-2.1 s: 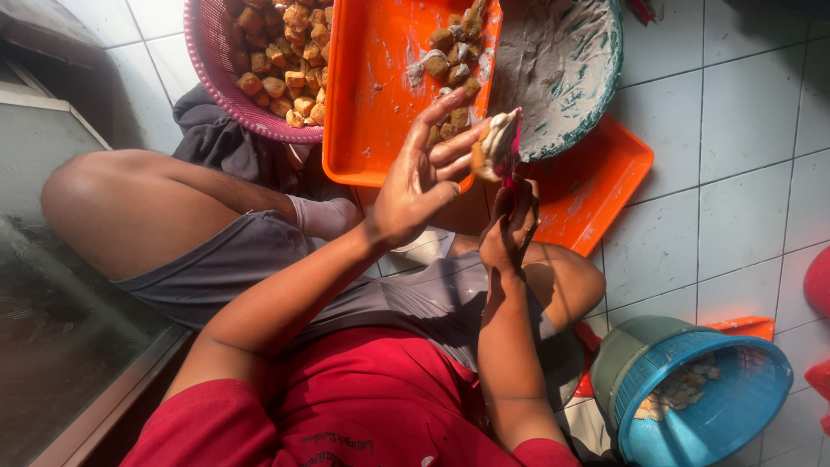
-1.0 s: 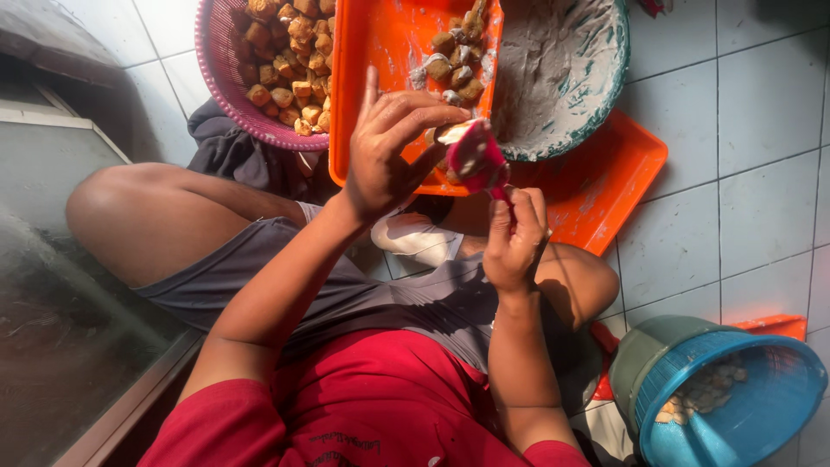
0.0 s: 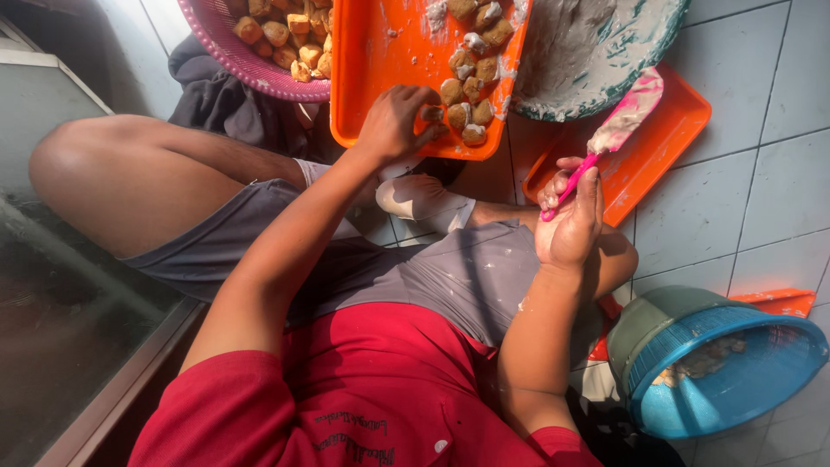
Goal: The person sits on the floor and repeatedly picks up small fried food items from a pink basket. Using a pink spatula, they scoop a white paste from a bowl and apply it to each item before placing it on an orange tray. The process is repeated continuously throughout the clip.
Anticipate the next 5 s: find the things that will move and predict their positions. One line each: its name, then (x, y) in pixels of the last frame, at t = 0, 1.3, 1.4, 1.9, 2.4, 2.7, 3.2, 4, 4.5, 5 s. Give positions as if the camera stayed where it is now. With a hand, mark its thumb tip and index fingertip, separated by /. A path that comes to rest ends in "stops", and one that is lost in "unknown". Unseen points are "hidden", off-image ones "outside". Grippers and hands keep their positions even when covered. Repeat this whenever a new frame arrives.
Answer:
pink spatula: (602, 143) (551, 45) (547, 48) (582, 11) (620, 37) (599, 78) (603, 88) (530, 120) (558, 119) (572, 116)
fried tofu piece: hidden hidden hidden hidden (364, 7) (528, 96) (513, 117) (512, 68) (522, 78) (496, 22)
left hand: (437, 125)/(436, 98) (292, 59)/(285, 27) (286, 63)/(280, 32) (278, 36)/(270, 23) (373, 23)/(382, 11) (516, 133)/(534, 121) (534, 137)/(530, 114) (504, 119)/(508, 50) (518, 127)/(526, 68) (506, 54)/(519, 9)
right hand: (600, 171)/(568, 164) (545, 62)/(538, 57) (539, 61)/(533, 54) (583, 30)/(574, 29) (621, 64)/(597, 74) (562, 121)/(551, 122) (552, 136)/(541, 135) (535, 145)/(519, 131) (552, 151)/(559, 139) (568, 152)/(573, 148)

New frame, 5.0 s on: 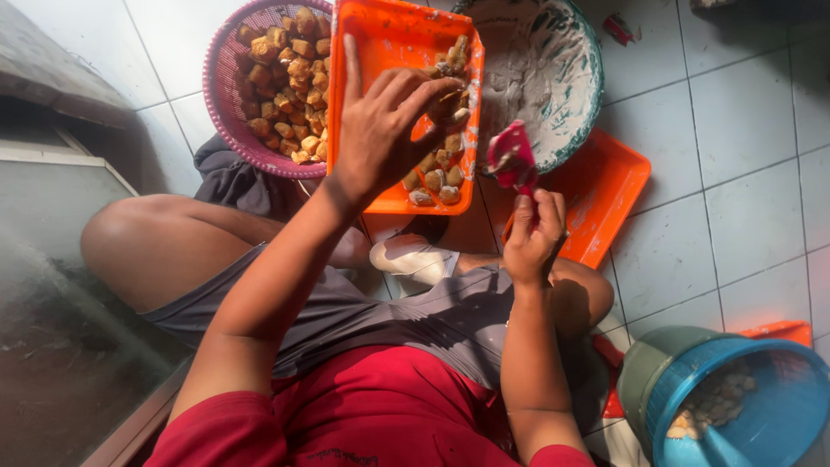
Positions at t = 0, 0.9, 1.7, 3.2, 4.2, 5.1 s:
pink spatula: (517, 166) (480, 194) (548, 188) (514, 90) (540, 142) (508, 148)
fried tofu piece: (451, 110) (472, 129) (409, 169) (410, 158) stops
fried tofu piece: hidden hidden hidden hidden (292, 111) (470, 166)
left hand: (450, 121)/(451, 90) (461, 154)/(468, 119) (411, 171)/(407, 151) (306, 155)/(301, 145) (293, 115)/(291, 110) (465, 162)/(464, 168)
right hand: (520, 194)/(525, 191) (486, 211)/(471, 202) (551, 202)/(528, 201) (515, 100)/(510, 95) (529, 153)/(527, 156) (482, 179)/(484, 181)

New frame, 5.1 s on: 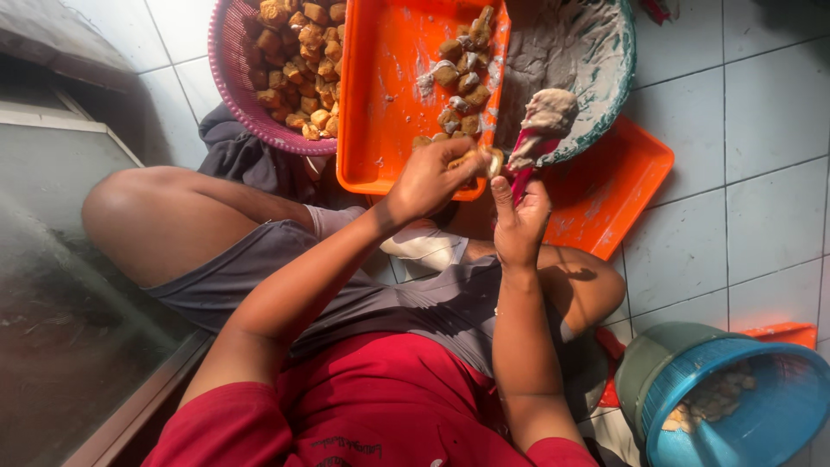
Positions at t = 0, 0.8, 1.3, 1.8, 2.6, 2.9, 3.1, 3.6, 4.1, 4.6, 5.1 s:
pink spatula: (532, 143) (496, 164) (510, 158) (520, 158) (474, 196) (496, 181) (543, 178) (590, 131) (531, 108) (540, 69) (577, 51)
fried tofu piece: (488, 161) (488, 132) (484, 134) (465, 93) (489, 127) (458, 102) (417, 162) (407, 168) stops
left hand: (483, 156)/(481, 162) (469, 152)/(469, 111) (474, 165)/(482, 116) (459, 112)/(459, 80) (489, 154)/(487, 118) (458, 137)/(454, 108) (419, 166)/(417, 149) (350, 98)/(344, 91) (321, 127)/(305, 99) (321, 137)/(307, 122) (312, 135)/(307, 132)
right hand: (500, 176)/(501, 177) (500, 184)/(482, 181) (509, 181)/(517, 177) (522, 182)/(520, 179) (480, 211)/(462, 207) (504, 202)/(486, 198) (548, 196)/(522, 201) (589, 146)/(574, 140) (532, 113)/(526, 111) (540, 74)/(534, 68) (584, 62)/(567, 69)

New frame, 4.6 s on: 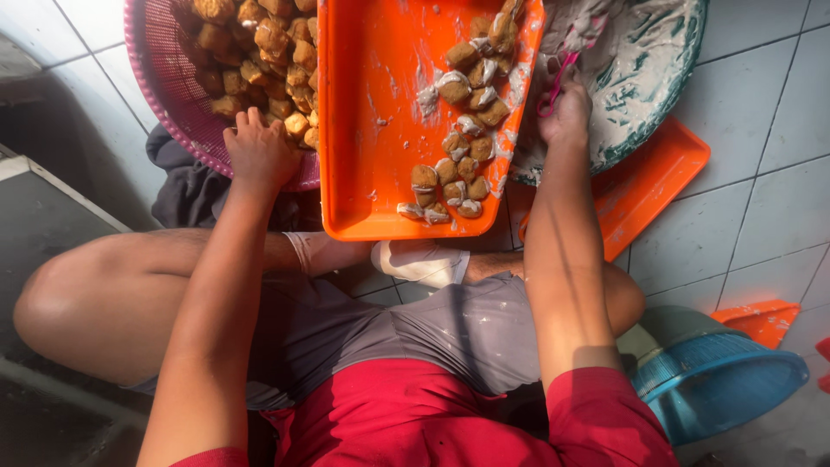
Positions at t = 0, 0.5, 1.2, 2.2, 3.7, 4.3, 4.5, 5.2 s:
pink spatula: (571, 54) (637, 90) (598, 232) (562, 216) (525, 275) (556, 294) (545, 294) (531, 317)
fried tofu piece: hidden hidden (265, 93) (277, 41) (499, 225) (511, 217) (495, 216) (481, 267)
left hand: (295, 150)/(276, 132) (284, 159)/(277, 152) (265, 127)/(247, 104) (258, 67)/(248, 72) (491, 301)/(506, 252) (514, 312)/(512, 267) (502, 323)/(504, 284) (479, 362)/(507, 361)
right hand: (570, 62)/(563, 51) (643, 107)/(617, 111) (591, 247)/(574, 249) (534, 241)/(532, 241) (531, 307)/(520, 289) (551, 317)/(563, 309) (550, 319)/(565, 312) (544, 349)/(523, 337)

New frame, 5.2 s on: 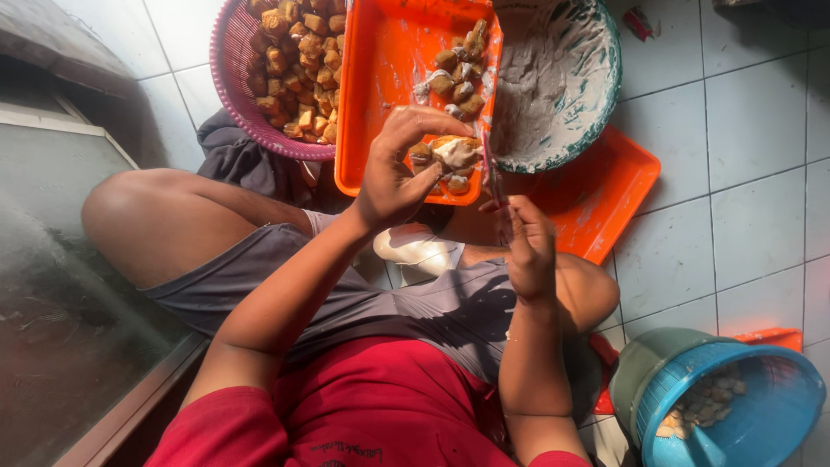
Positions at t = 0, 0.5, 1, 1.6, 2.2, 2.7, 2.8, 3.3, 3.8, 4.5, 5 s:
pink spatula: (493, 182) (529, 182) (585, 149) (518, 126) (508, 110) (552, 72) (548, 85) (518, 145) (531, 155) (533, 145) (541, 134)
fried tofu piece: (454, 150) (406, 174) (384, 177) stops
fried tofu piece: hidden hidden hidden hidden hidden (302, 58) (359, 63) (473, 161) (487, 170) (408, 125) hidden
left hand: (444, 162)/(460, 131) (406, 182)/(405, 160) (391, 157)/(383, 135) (321, 111)/(305, 88) (303, 133)/(302, 106) (301, 66)/(298, 46) (353, 64)/(347, 41) (467, 165)/(472, 151) (473, 178)/(474, 170) (417, 136)/(404, 119) (266, 99)/(263, 78)
right hand: (505, 207)/(489, 209) (533, 201)/(513, 207) (588, 163)/(565, 160) (520, 132)/(514, 131) (509, 113)/(506, 111) (540, 91)/(534, 100) (526, 107)/(526, 114) (475, 177)/(477, 171) (487, 182)/(488, 179) (522, 172)/(501, 174) (540, 153)/(516, 156)

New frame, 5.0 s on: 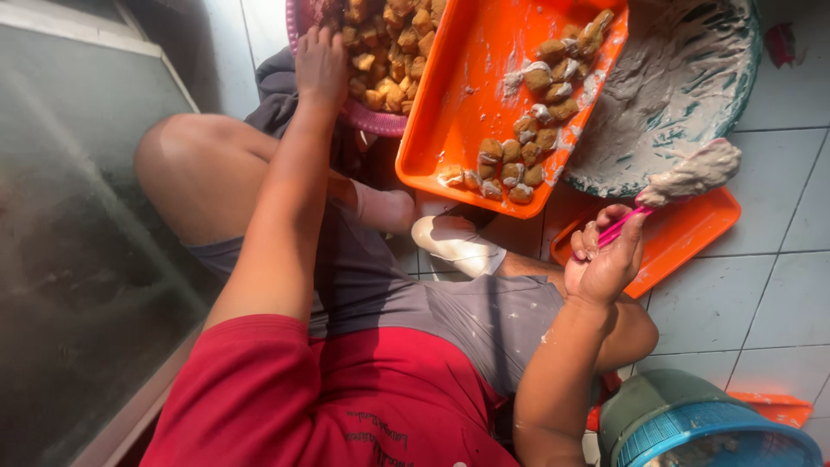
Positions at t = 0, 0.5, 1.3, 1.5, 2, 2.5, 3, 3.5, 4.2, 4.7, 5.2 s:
pink spatula: (655, 197) (666, 198) (645, 211) (650, 208) (578, 211) (590, 208) (594, 221) (580, 219) (629, 225) (671, 181) (621, 142)
fried tofu piece: hidden (425, 20) (564, 199) (564, 205) (564, 153) (564, 174) (553, 166) (543, 146) (454, 160) (458, 148) (458, 148)
left hand: (336, 62)/(338, 38) (419, 46)/(422, 40) (573, 205)/(582, 194) (566, 213)/(575, 202) (575, 166)/(572, 154) (552, 211)/(577, 157) (571, 206)/(583, 166) (560, 178)/(598, 158) (467, 182)/(473, 154) (416, 88)/(411, 68) (385, 104)/(375, 61)
right hand: (649, 219)/(616, 211) (630, 215)/(620, 213) (589, 231)/(590, 225) (596, 229)/(592, 224) (584, 238)/(549, 235) (592, 235)/(590, 226) (587, 243)/(597, 242) (588, 254)/(590, 246) (628, 252)/(589, 246) (668, 192)/(658, 180) (619, 142)/(612, 137)

